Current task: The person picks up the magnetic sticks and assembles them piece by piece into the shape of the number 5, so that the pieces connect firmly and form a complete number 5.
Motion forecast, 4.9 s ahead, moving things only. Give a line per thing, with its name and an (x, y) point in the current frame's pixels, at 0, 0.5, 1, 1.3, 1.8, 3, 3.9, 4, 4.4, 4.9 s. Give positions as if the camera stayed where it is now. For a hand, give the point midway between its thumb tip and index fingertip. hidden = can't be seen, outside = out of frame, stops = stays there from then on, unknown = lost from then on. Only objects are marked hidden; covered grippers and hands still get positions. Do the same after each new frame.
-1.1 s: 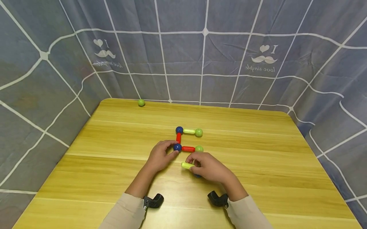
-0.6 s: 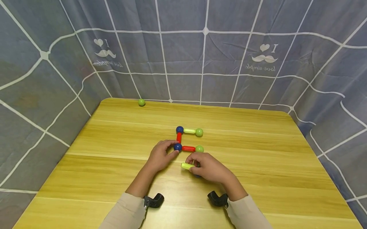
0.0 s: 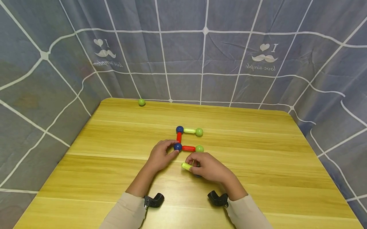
left hand: (176, 147) (176, 147) (176, 147) (176, 147) (176, 147) (176, 147) (171, 140) (170, 140) (158, 133) (138, 118)
right hand: (186, 168) (187, 167) (194, 160) (195, 168) stops

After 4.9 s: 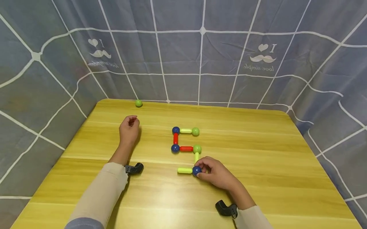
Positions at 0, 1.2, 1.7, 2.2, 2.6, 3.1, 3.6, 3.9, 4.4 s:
green magnetic ball: (139, 103) (139, 104) (143, 109) (143, 118) (145, 132) (156, 153) (168, 166) (171, 168) (171, 168)
left hand: (135, 119) (137, 103) (141, 107) (142, 117) (145, 131) (158, 152) (170, 167) (172, 169) (172, 169)

